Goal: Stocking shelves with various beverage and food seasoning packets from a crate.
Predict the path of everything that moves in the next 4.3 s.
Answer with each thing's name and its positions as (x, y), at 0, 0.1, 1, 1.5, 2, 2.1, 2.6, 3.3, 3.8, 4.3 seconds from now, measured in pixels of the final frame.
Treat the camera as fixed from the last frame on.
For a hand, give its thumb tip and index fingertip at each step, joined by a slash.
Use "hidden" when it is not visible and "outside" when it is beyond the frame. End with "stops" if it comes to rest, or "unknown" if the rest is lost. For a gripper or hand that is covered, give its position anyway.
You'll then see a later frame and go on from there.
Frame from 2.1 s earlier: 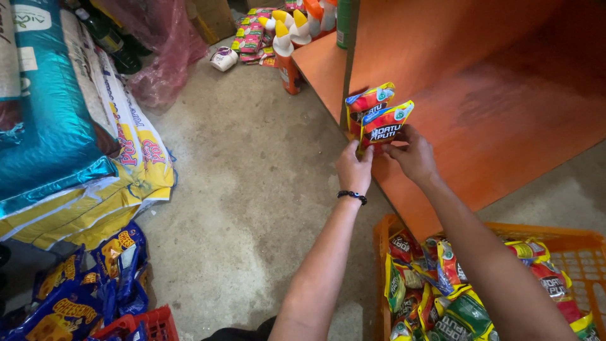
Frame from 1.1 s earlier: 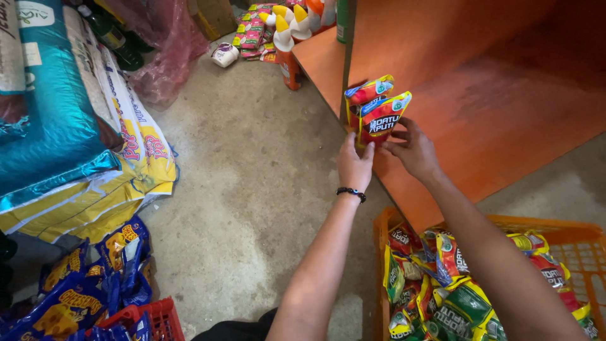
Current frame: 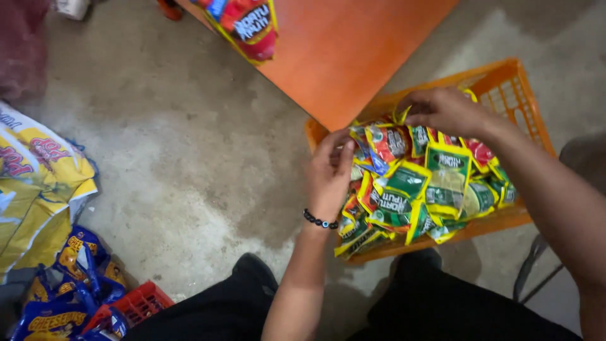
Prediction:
red Datu Puti soy sauce pouch: hidden hidden (366, 184) (378, 179) (377, 120) (373, 112) (360, 72) (356, 99) (332, 97) (333, 96)
left hand: (348, 144)/(344, 132) (354, 147)/(352, 137) (371, 191)/(364, 181) (382, 199)/(378, 164) (389, 152)/(373, 117) (385, 144)/(365, 107) (373, 137)/(356, 98) (363, 143)/(337, 115) (340, 133)/(322, 114) (332, 135)/(322, 117)
right hand: (408, 123)/(403, 107) (416, 123)/(408, 108) (385, 187)/(377, 181) (388, 175)/(389, 167) (412, 100)/(430, 57) (410, 102)/(424, 55) (373, 106)/(366, 77) (368, 83)/(360, 76) (344, 129)/(336, 96) (348, 125)/(336, 101)

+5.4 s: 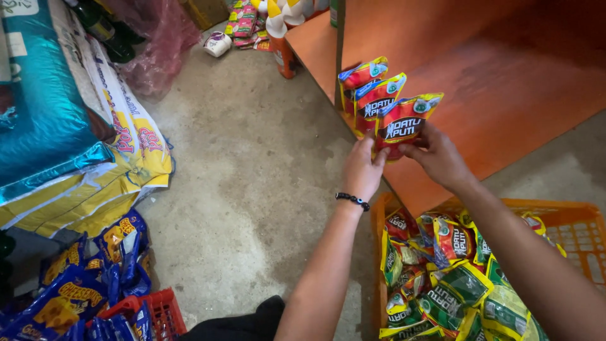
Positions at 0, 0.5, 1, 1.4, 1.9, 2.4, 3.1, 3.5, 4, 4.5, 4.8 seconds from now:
red Datu Puti soy sauce pouch: (404, 126) (400, 130) (398, 131) (398, 132) (399, 133) (397, 131) (385, 93) stops
red Datu Puti soy sauce pouch: hidden hidden hidden hidden hidden hidden hidden hidden (413, 232) (436, 217) (488, 190)
left hand: (388, 149)/(378, 129) (386, 151)/(377, 133) (385, 150)/(376, 133) (385, 150)/(379, 135) (387, 151)/(371, 134) (384, 153)/(369, 137) (371, 148)/(357, 132) (419, 184)/(413, 167) (404, 237)/(401, 232) (438, 201)/(443, 187) (443, 167)/(462, 168)
right hand: (403, 148)/(402, 129) (400, 149)/(402, 135) (399, 149)/(402, 133) (399, 149)/(404, 133) (398, 150)/(403, 129) (394, 151)/(406, 129) (411, 159)/(420, 134) (444, 182)/(441, 168) (422, 239)/(411, 219) (446, 239)/(427, 209) (506, 243)/(473, 187)

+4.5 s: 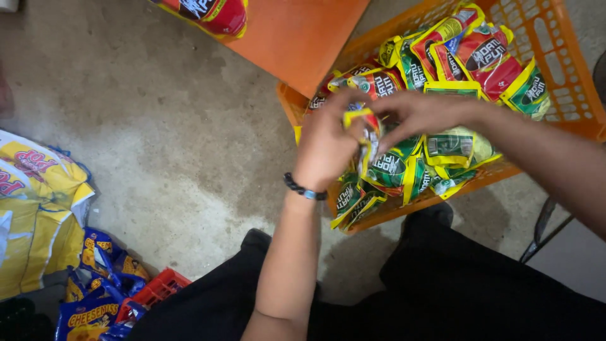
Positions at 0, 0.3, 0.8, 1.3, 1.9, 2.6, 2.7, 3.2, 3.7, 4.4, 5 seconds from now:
red Datu Puti soy sauce pouch: (365, 134) (407, 85) (418, 93) (395, 101) (411, 114) (391, 94) (392, 96) (398, 80) (385, 121) (388, 123) (387, 126)
left hand: (359, 118)/(361, 99) (347, 80)/(370, 72) (362, 84)/(364, 91) (410, 114)/(402, 84) (409, 125)/(401, 97) (404, 139)/(362, 77) (402, 132)/(367, 81) (379, 123)/(382, 94) (377, 121)/(375, 125) (388, 129)/(379, 116) (373, 129)/(372, 123)
right hand: (382, 153)/(356, 125) (439, 138)/(393, 83) (432, 121)/(410, 99) (411, 74)/(404, 94) (410, 70)/(404, 74) (405, 103)/(390, 107) (406, 99)/(392, 102) (410, 98)/(399, 88) (404, 114)/(412, 108) (398, 131)/(417, 114) (404, 124)/(415, 113)

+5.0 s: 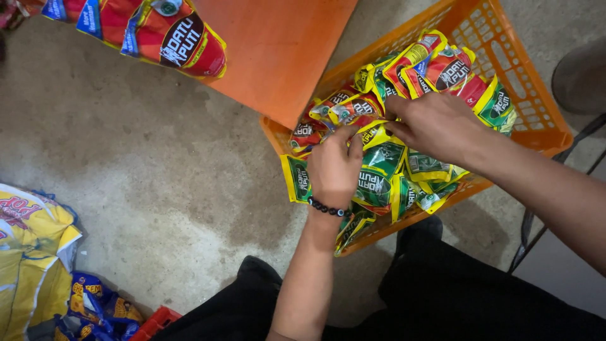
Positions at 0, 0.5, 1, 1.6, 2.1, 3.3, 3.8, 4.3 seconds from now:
red Datu Puti soy sauce pouch: (371, 131) (371, 129) (373, 131) (371, 132) (373, 130) (371, 116) stops
left hand: (358, 135)/(357, 129) (362, 140)/(358, 133) (364, 144)/(359, 131) (358, 141)/(358, 134) (360, 139)/(358, 131) (365, 137)/(349, 109) (359, 135)/(354, 100) (357, 144)/(358, 105)
right hand: (388, 128)/(398, 117) (378, 138)/(388, 117) (393, 130)/(392, 117) (384, 137)/(390, 115) (369, 137)/(359, 114) (389, 127)/(368, 116) (388, 125)/(365, 107) (392, 103)/(381, 108)

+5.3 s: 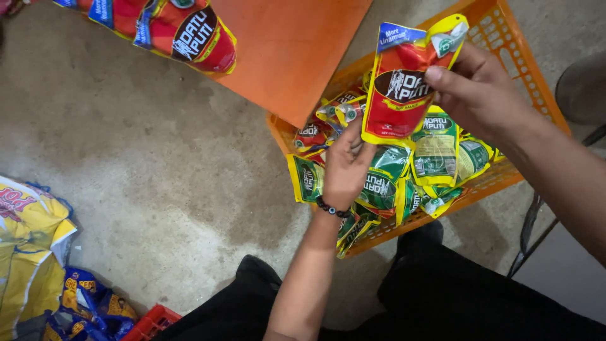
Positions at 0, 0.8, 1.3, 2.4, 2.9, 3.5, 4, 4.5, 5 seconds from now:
red Datu Puti soy sauce pouch: (407, 87) (418, 108) (403, 113) (275, 80) (269, 79) stops
left hand: (376, 139)/(372, 109) (413, 151)/(389, 120) (402, 152)/(395, 133) (298, 111)/(288, 99) (280, 100)/(264, 81) (276, 96)/(263, 81) (275, 96)/(263, 88) (280, 94)/(259, 87) (281, 96)/(259, 85)
right hand: (434, 75)/(422, 52) (462, 24)/(434, 62) (424, 69)/(418, 60) (305, 107)/(287, 63) (291, 99)/(282, 60) (291, 91)/(286, 59) (290, 93)/(287, 65) (288, 96)/(287, 61) (286, 96)/(287, 51)

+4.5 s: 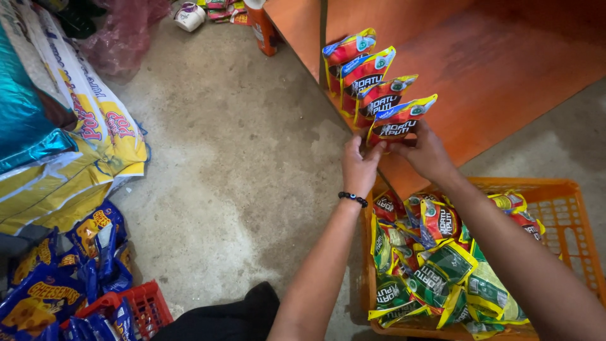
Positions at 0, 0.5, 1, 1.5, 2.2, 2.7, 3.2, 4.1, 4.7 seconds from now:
red Datu Puti soy sauce pouch: (399, 124) (399, 124) (398, 123) (399, 122) (385, 92) stops
red Datu Puti soy sauce pouch: (440, 222) (440, 222) (440, 222) (440, 222) (440, 222) (437, 185) (433, 191) (459, 196) (457, 203)
left hand: (383, 142)/(367, 130) (385, 142)/(368, 128) (383, 144)/(366, 126) (378, 146)/(360, 130) (435, 176)/(423, 160) (432, 206)/(420, 187) (420, 205)/(422, 195) (444, 181)/(440, 169) (453, 201)/(455, 196)
right hand: (390, 145)/(400, 119) (388, 145)/(404, 112) (390, 148)/(407, 113) (395, 149)/(411, 116) (440, 164)/(436, 151) (457, 193)/(455, 184) (448, 195)/(441, 172) (465, 209)/(451, 196) (466, 184)/(455, 200)

